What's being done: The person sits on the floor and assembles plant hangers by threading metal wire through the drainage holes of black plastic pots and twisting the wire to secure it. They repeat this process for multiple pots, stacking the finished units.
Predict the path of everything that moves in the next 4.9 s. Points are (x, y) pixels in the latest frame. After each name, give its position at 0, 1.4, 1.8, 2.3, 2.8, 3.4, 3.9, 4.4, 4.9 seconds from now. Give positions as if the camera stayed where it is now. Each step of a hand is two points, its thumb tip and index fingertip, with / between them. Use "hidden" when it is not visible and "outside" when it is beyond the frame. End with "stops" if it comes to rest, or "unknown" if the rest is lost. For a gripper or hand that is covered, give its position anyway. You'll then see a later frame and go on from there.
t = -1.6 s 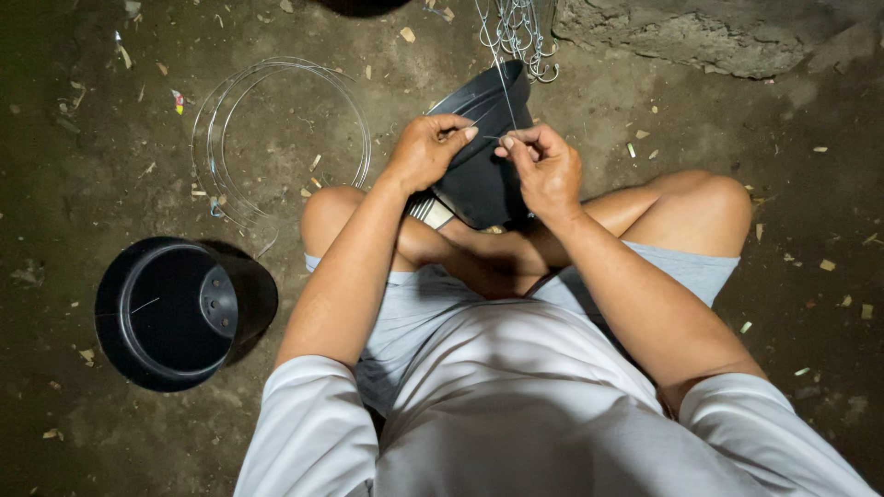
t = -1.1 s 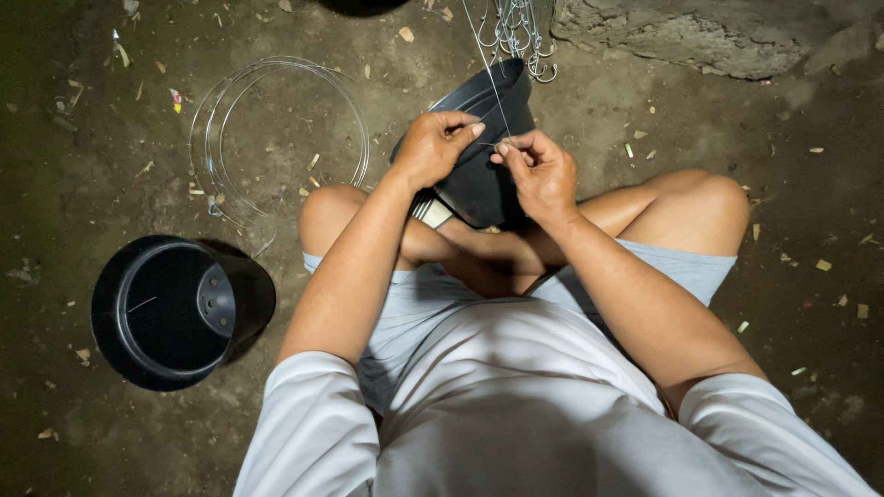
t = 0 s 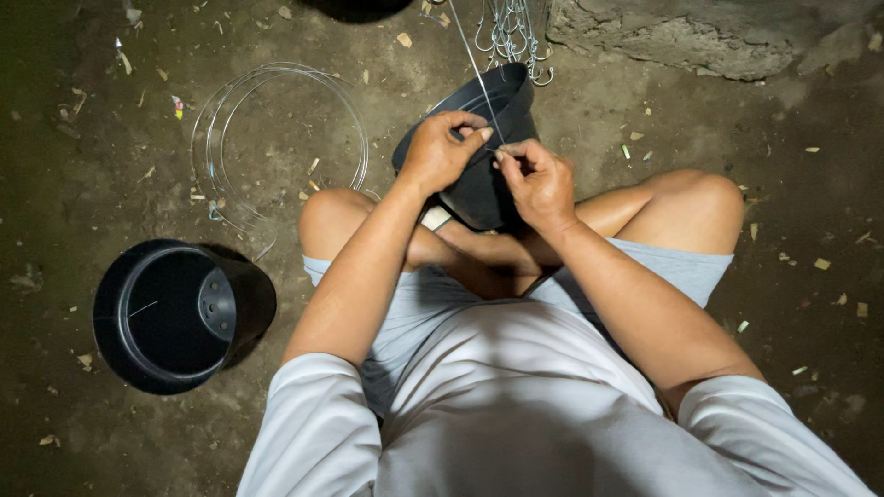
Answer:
wire hanger with hook: (481, 83) (474, 80) (473, 60) (470, 64) (474, 69) (479, 72) (468, 70) stops
left hand: (487, 135)/(482, 126) (500, 148)/(495, 151) (492, 135)/(488, 139) (488, 142)/(473, 145) (485, 147)/(482, 147) (489, 141)/(480, 133) stops
right hand: (504, 153)/(506, 155) (500, 172)/(522, 148) (490, 162)/(513, 136) (488, 154)/(509, 130) (491, 154)/(510, 128) (495, 154)/(516, 126) (494, 130)/(496, 120) (493, 122)/(496, 122) (486, 130)/(494, 127)

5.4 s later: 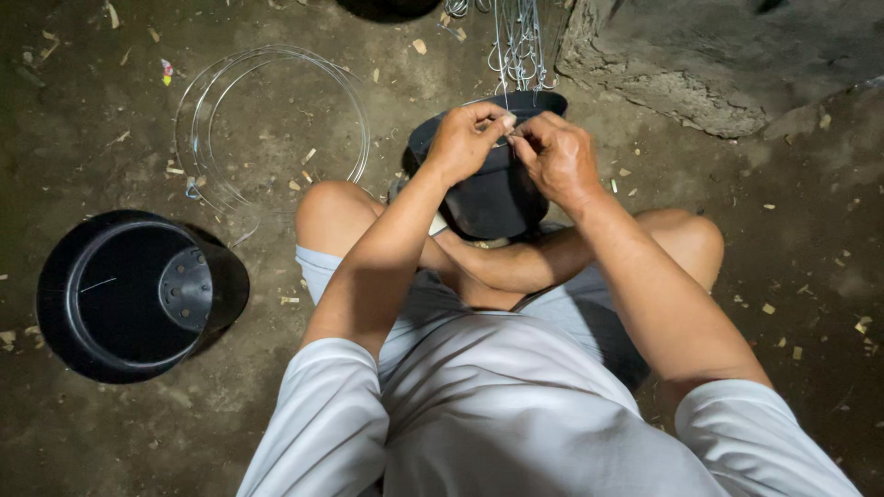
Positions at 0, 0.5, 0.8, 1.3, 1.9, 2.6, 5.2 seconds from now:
black plastic pot: (490, 166) (494, 166) (494, 165) (493, 166) (495, 167) (496, 164) (527, 122)
wire hanger with hook: (503, 76) (511, 82) (510, 82) (509, 78) (507, 82) (508, 75) (537, 61)
left hand: (511, 121)/(513, 120) (516, 120)/(511, 121) (516, 120)/(510, 120) (515, 116)/(515, 116) (513, 117)/(506, 115) (512, 115)/(505, 112) outside
right hand: (515, 138)/(522, 134) (521, 147)/(523, 143) (516, 144)/(527, 144) (505, 129)/(531, 119) (511, 152)/(513, 149) (507, 153)/(512, 157) (484, 190)/(496, 188)

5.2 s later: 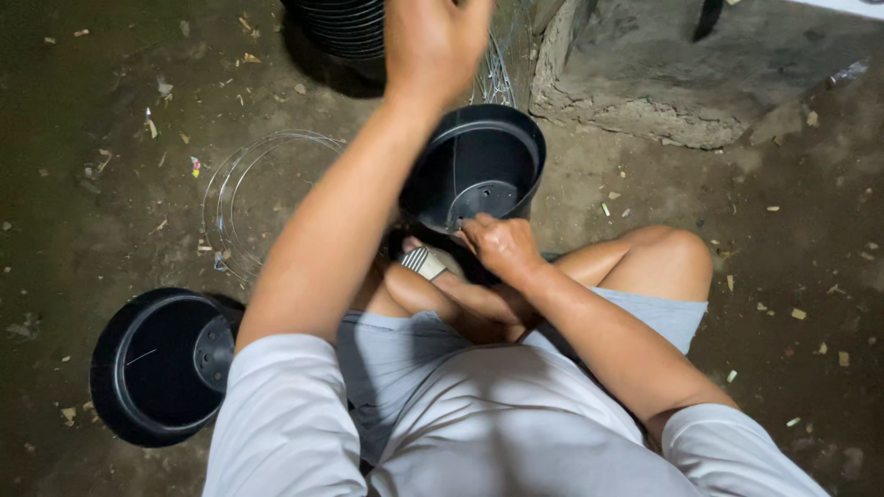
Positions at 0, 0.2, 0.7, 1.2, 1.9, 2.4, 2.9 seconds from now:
black plastic pot: (474, 171) (493, 185) (483, 212) (485, 215) (479, 212) (476, 208) (458, 213)
wire hanger with hook: (457, 124) (525, 30) (489, 126) (482, 172) (506, 197) (509, 215) (502, 201)
left hand: outside/(489, 6) (526, 42)/(517, 31) (483, 144)/(484, 132) (478, 183)/(481, 169) (498, 213)/(504, 195) (509, 230)/(506, 216) (503, 217)/(499, 198)
right hand: (460, 234)/(471, 231) (469, 241)/(472, 227) (510, 177)/(501, 167) (536, 222)/(528, 213) (548, 246)/(542, 238) (541, 247)/(538, 240) (555, 187)/(559, 160)

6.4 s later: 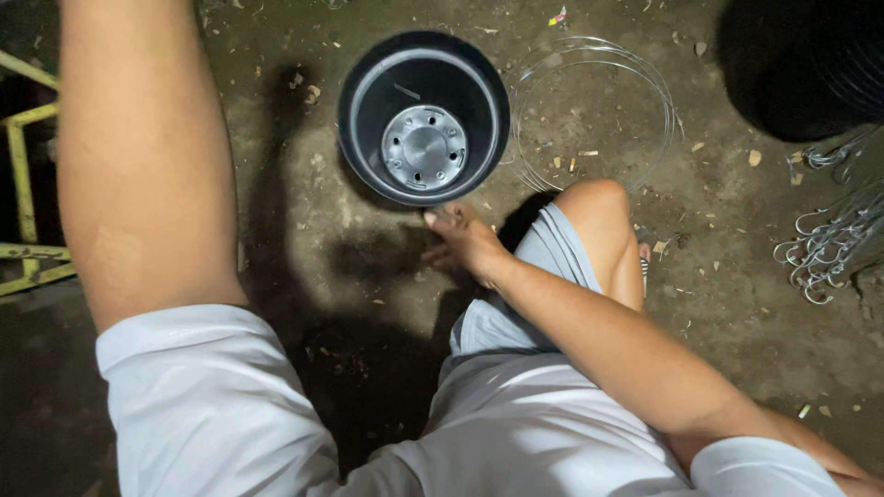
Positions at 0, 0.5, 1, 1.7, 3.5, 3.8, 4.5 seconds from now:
right hand: (432, 218)/(439, 207) (518, 259)/(510, 246) outside/(882, 453) outside (850, 449)/(852, 449) (840, 446)/(842, 449) (792, 342)/(809, 329)

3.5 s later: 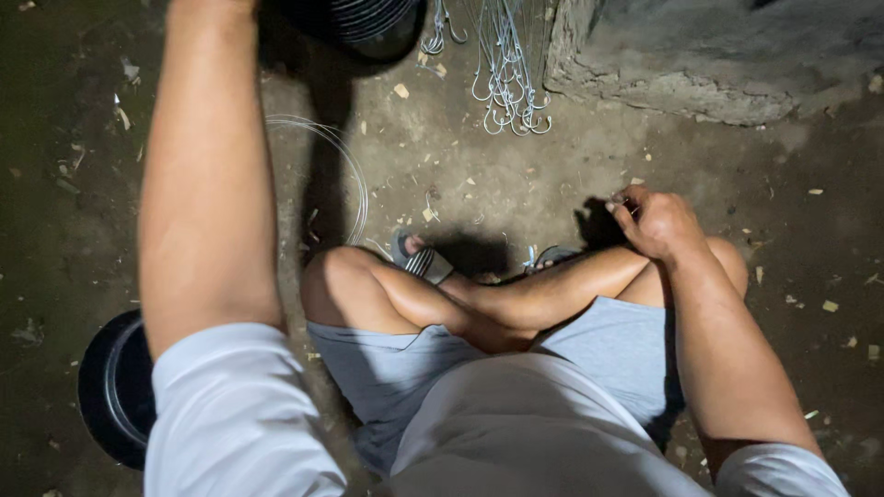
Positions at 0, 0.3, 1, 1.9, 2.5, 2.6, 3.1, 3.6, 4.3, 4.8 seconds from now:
black plastic pot: hidden hidden (441, 151) (448, 147) (449, 134) stops
wire hanger with hook: hidden hidden hidden (531, 101) (603, 211) (588, 215) (491, 154) (383, 177) (376, 183) (535, 173)
right hand: (614, 209)/(621, 199) (611, 212)/(619, 204) (524, 170)/(524, 146) (542, 146)/(541, 129) (639, 239)/(642, 233) (631, 265)/(637, 256) (594, 276)/(596, 265) (544, 274)/(539, 268) (547, 253)/(536, 254) (589, 222)/(578, 197)

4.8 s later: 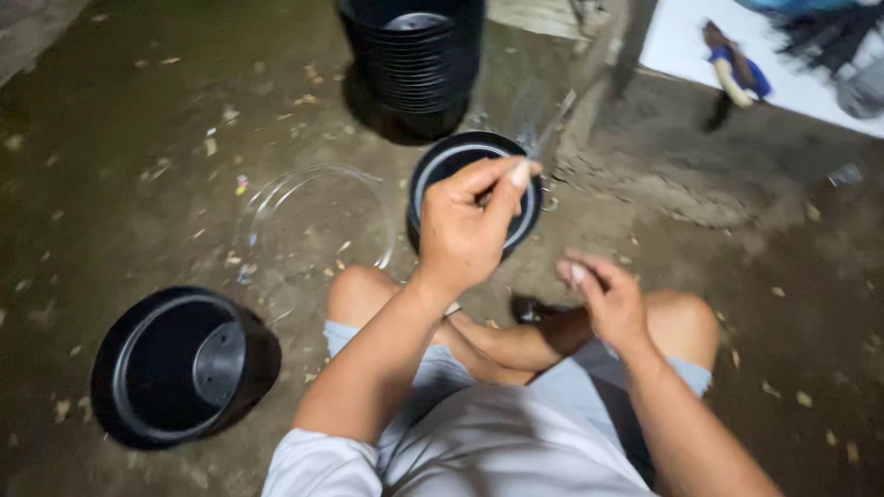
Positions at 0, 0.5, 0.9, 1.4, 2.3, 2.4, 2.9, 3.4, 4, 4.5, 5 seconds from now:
wire hanger with hook: (536, 159) (616, 251) (613, 260) (617, 262) (604, 267) (608, 249) (600, 224) (566, 203) (504, 277) (608, 162) (628, 201)
left hand: (522, 172)/(534, 167) (600, 263)/(604, 258) (598, 270)/(599, 265) (597, 274)/(602, 266) (590, 276)/(599, 265) (595, 260)/(604, 247) (595, 239)/(606, 216) (515, 260)/(528, 255) (504, 242)/(522, 235) (584, 214)/(566, 183) (615, 208)/(629, 212)
right hand: (577, 271)/(569, 253) (643, 239)/(632, 238) (635, 251)/(627, 252) (651, 260)/(666, 231) (614, 276)/(625, 268) (616, 258)/(622, 252) (654, 215)/(654, 209) unknown

